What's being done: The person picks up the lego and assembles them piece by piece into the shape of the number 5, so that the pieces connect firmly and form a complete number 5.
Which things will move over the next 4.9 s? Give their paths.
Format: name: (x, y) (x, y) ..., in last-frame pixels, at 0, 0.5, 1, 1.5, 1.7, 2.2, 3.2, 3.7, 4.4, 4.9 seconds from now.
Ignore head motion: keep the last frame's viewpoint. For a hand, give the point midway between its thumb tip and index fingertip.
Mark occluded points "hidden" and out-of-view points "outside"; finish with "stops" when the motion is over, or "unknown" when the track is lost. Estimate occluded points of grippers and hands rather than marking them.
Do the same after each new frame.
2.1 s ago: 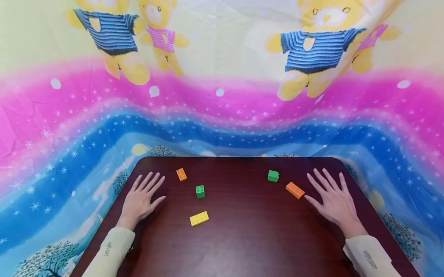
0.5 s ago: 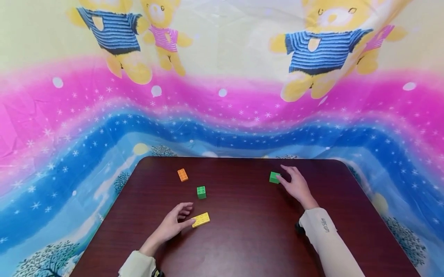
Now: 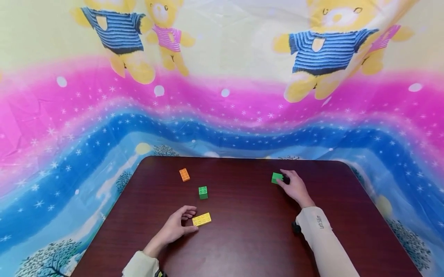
flat yellow lego brick: (202, 219) (202, 220) (202, 220) (202, 220) (203, 219) (217, 213) (243, 217) stops
left hand: (199, 219) (200, 223) (200, 224) (200, 223) (202, 222) (215, 215) (242, 218) stops

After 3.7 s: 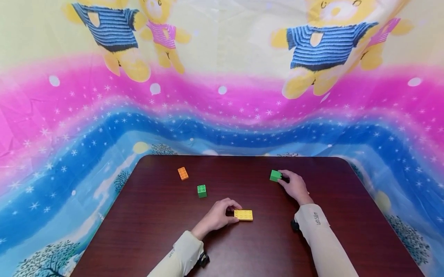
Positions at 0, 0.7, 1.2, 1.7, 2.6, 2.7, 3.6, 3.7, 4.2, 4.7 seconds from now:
right hand: (282, 176) (281, 176) (282, 176) (281, 176) (282, 176) (281, 176) (280, 173) (280, 173) (277, 175) (273, 180)

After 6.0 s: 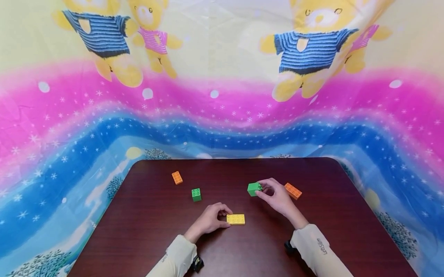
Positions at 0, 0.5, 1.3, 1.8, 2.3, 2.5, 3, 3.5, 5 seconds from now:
green square lego brick: (254, 189) (252, 195) (246, 204) (243, 210) (242, 213) stops
right hand: (258, 190) (255, 194) (247, 204) (243, 210) (242, 214) (241, 214) (240, 215) stops

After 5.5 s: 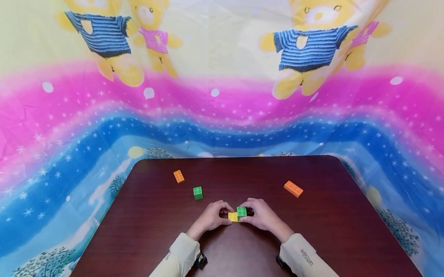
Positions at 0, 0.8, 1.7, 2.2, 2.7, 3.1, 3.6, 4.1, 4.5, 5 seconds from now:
right hand: (241, 216) (241, 217) (243, 219) (243, 218) (247, 216) (268, 197) (296, 183) (300, 190) stops

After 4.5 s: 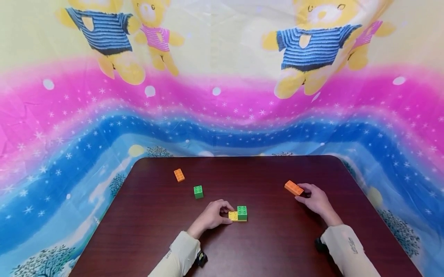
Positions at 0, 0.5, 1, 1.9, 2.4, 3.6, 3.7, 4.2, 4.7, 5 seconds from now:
long orange lego brick: (294, 189) (294, 189) (292, 188) (280, 187) (273, 188) (258, 195) (257, 195) (249, 198) (242, 203) (240, 204)
right hand: (301, 193) (301, 192) (299, 189) (288, 188) (282, 189) (266, 196) (265, 196) (257, 200) (248, 204) (246, 206)

